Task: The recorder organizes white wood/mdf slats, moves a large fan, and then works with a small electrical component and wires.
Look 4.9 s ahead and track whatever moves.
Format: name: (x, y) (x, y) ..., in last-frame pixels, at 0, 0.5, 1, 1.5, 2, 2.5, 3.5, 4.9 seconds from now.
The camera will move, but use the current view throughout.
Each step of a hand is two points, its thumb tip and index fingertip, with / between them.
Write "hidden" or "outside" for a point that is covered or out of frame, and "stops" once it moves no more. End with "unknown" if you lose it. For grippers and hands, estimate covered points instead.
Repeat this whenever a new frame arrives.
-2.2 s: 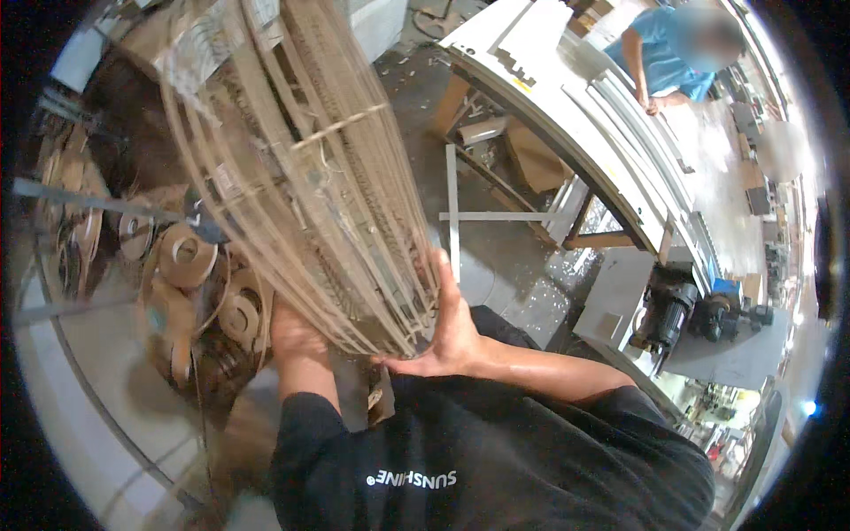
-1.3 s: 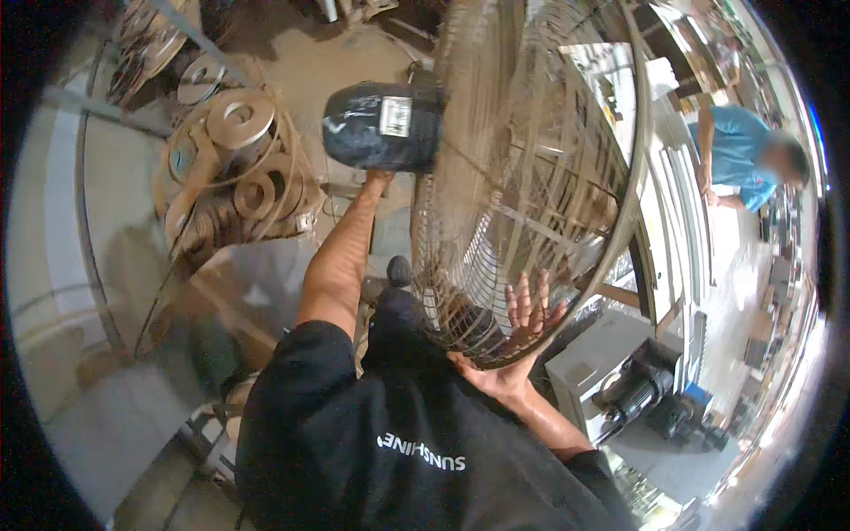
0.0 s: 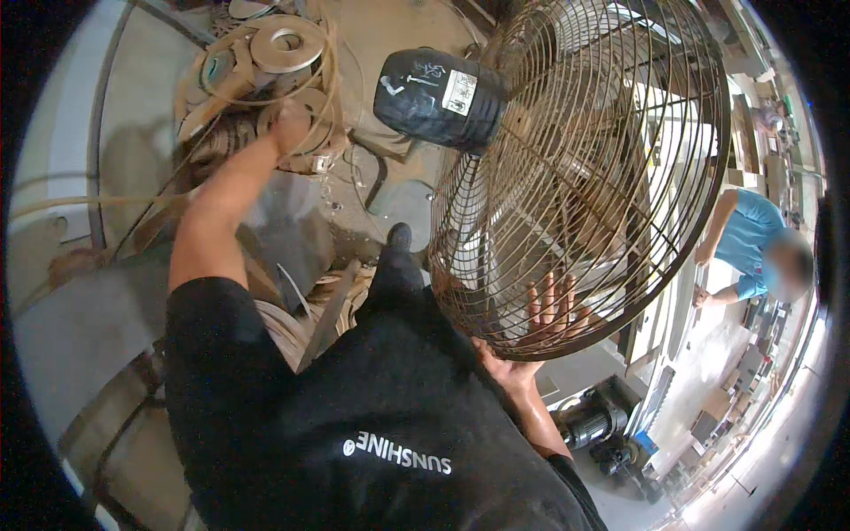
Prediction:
large metal pedestal fan: (558, 159) (559, 151) (560, 162) (569, 168) (565, 167) (567, 184) (505, 170) (476, 140)
left hand: (307, 116)/(303, 109) outside outside (399, 145)/(403, 131) (407, 128)/(419, 117) (400, 121)/(415, 112) (392, 118)/(401, 112) (382, 250)/(384, 245)
right hand: (475, 336)/(558, 298) (477, 343)/(547, 305) (473, 342)/(547, 301) (478, 340)/(564, 310) (480, 371)/(502, 329) (468, 384)/(483, 344) (539, 370)/(603, 304) (571, 266)/(579, 256)

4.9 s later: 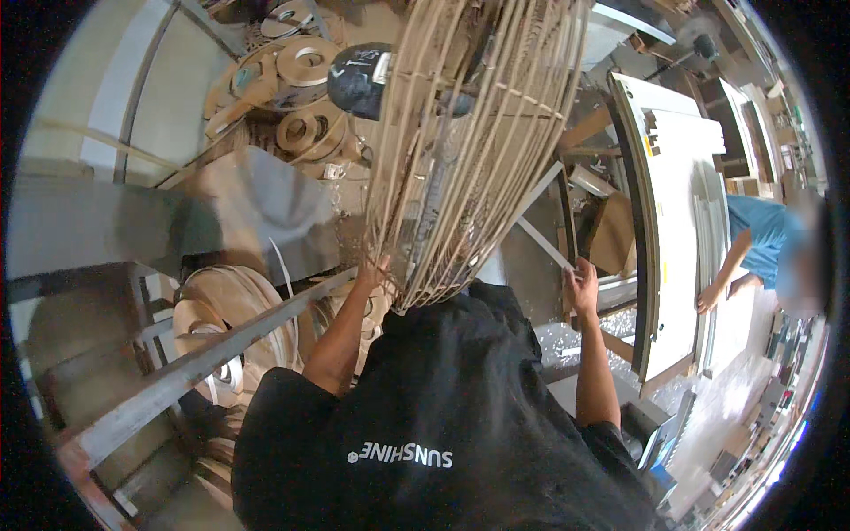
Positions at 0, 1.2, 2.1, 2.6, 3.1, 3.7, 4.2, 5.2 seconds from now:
large metal pedestal fan: (458, 133) (347, 142) (325, 91) stops
left hand: (378, 251)/(382, 249) (361, 279)/(355, 274) (343, 282)/(338, 281) (336, 279)/(333, 277) (365, 279)/(363, 276) (381, 251)/(379, 254) (342, 255)/(351, 249) (433, 225)/(433, 220)
right hand: (567, 268)/(577, 259) (529, 254)/(538, 248) (521, 266)/(524, 266) (515, 251)/(519, 252) (517, 282)/(521, 283) (534, 300)/(533, 303) (529, 136)/(541, 126) outside

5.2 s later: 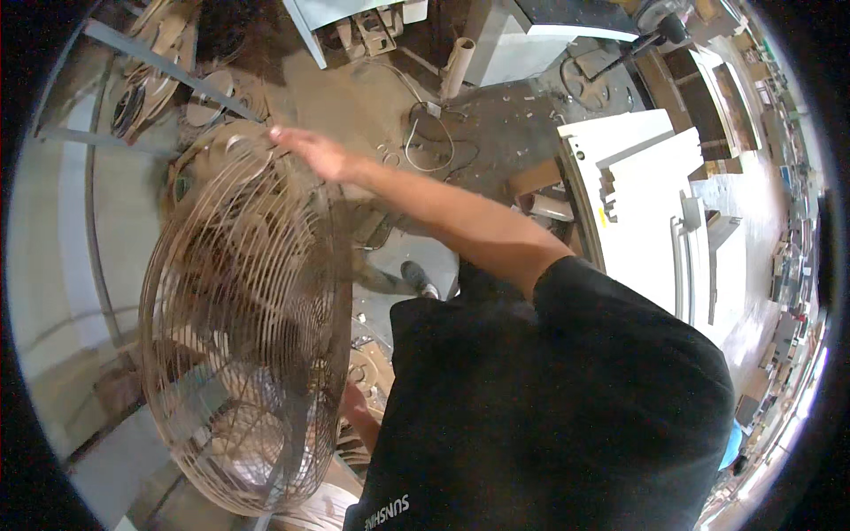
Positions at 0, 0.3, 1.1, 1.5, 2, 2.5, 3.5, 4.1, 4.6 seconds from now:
white electrical socket with cable: (433, 109) (433, 109) (433, 109) (433, 109) (484, 108) (569, 96) (611, 75) (616, 76) (627, 102)
left hand: (385, 360)/(385, 351) (405, 337)/(404, 328) (410, 171)/(406, 171) (420, 133)/(407, 131) (468, 124)/(469, 133) (549, 136)/(539, 140) (582, 74)/(575, 75) (611, 74)/(607, 68) (617, 60)/(616, 65)
right hand: (276, 131)/(270, 136) (307, 123)/(299, 119) (492, 186)/(490, 188) (491, 180)/(493, 178) (498, 148)/(495, 153) (599, 105)/(555, 97) (640, 85)/(608, 62) (620, 68)/(608, 65) (651, 110)/(629, 98)

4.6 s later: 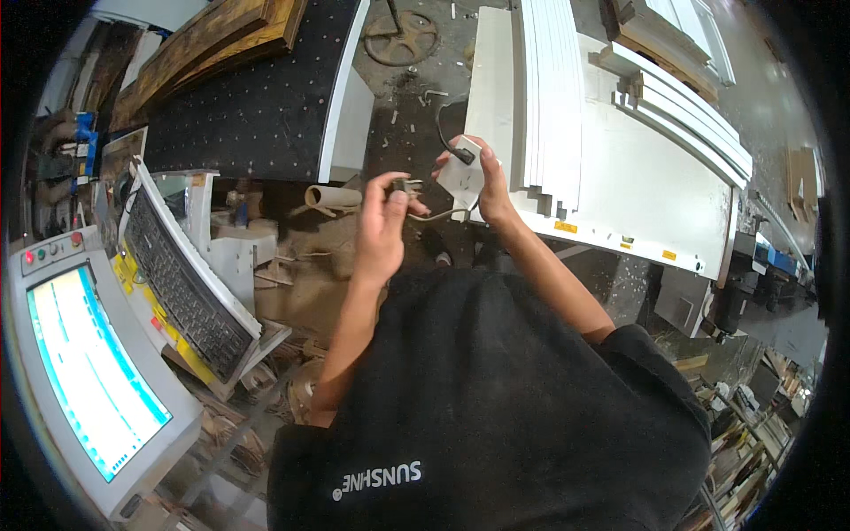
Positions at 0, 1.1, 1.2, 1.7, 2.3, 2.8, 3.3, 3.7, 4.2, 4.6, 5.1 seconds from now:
white electrical socket with cable: (462, 170) (457, 166) (455, 166) (451, 185) (441, 192) (443, 189) (438, 188) (440, 188) (438, 204) (434, 209) (437, 199)
black power plug with cord: (400, 191) (443, 200) (441, 201) (444, 208) (434, 214) (430, 211) (433, 215) (438, 216) (439, 224) (436, 226) (440, 211)
left hand: (401, 191)/(406, 177) (453, 208)/(436, 188) (453, 211)/(435, 191) (444, 210)/(430, 200) (445, 216)/(430, 204) (443, 214)/(426, 200) (454, 222)/(428, 211) (457, 223)/(430, 215) (439, 232)/(425, 218) (440, 234)/(430, 208) (437, 215)/(420, 204)
right hand: (489, 143)/(456, 144) (479, 183)/(435, 149) (473, 184)/(434, 152) (471, 190)/(428, 163) (451, 182)/(427, 166) (468, 169)/(429, 159) (461, 176)/(422, 167) (455, 178)/(422, 169) (450, 188)/(419, 180) (439, 198)/(428, 178) (448, 219)/(463, 226)

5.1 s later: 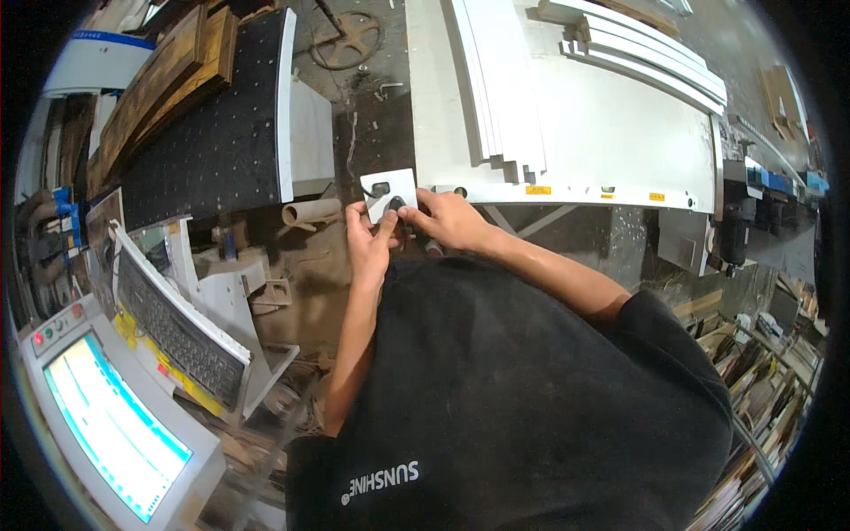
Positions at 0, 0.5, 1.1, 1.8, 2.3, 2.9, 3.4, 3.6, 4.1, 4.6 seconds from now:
white electrical socket with cable: (389, 194) (399, 196) (398, 181) (404, 164) (403, 154) (411, 148) (412, 151) (414, 151) (405, 150) (409, 168)
black power plug with cord: (396, 204) (407, 209) hidden hidden hidden hidden hidden hidden hidden (413, 176)
left hand: (393, 209)/(376, 202) (406, 212)/(383, 211) (399, 197)/(385, 185) (399, 178)/(383, 154) (395, 166)/(385, 148) (403, 160)/(394, 145) (403, 162)/(394, 147) (405, 162)/(395, 146) (401, 163)/(392, 145) (408, 180)/(396, 165)
right hand: (404, 211)/(425, 213) (415, 216)/(436, 212) (411, 198)/(423, 171) (407, 181)/(426, 166) (405, 168)/(424, 156) (408, 164)/(426, 151) (411, 166)/(429, 156) (413, 167)/(431, 157) (403, 167)/(422, 154) (411, 185)/(426, 166)

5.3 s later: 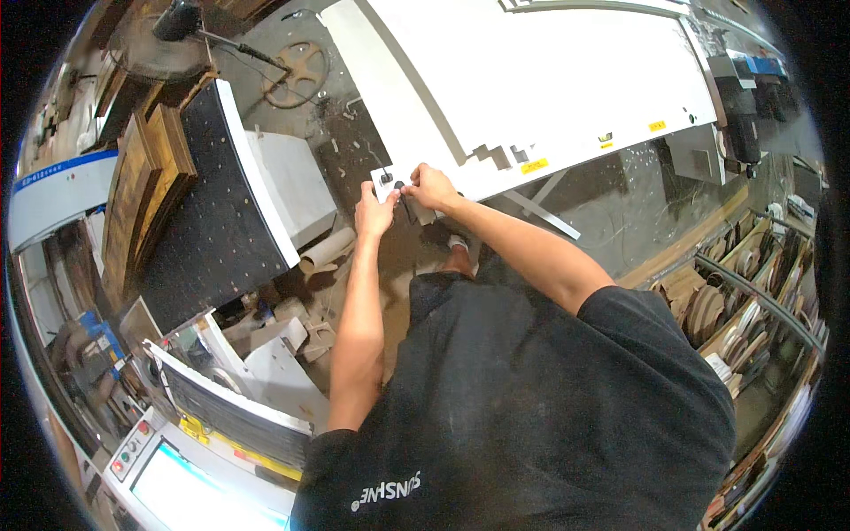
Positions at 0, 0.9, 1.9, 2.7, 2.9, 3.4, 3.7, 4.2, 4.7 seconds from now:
white electrical socket with cable: (390, 182) (382, 175) (348, 174) (383, 173) (386, 174) (391, 173) stops
black power plug with cord: (398, 186) (390, 183) (345, 184) hidden hidden hidden hidden (395, 178) (391, 176)
left hand: (400, 191)/(382, 188) (385, 182)/(381, 166) (342, 185)/(351, 160) (373, 180)/(368, 166) (379, 179)/(374, 161) (383, 181)/(376, 162) (386, 180)/(380, 161) (389, 179)/(386, 158) (387, 176)/(380, 163)
right hand: (406, 189)/(419, 179) (394, 193)/(414, 188) (360, 199)/(373, 195) (378, 183)/(390, 186) (380, 185)/(392, 186) (387, 184)/(397, 184) stops

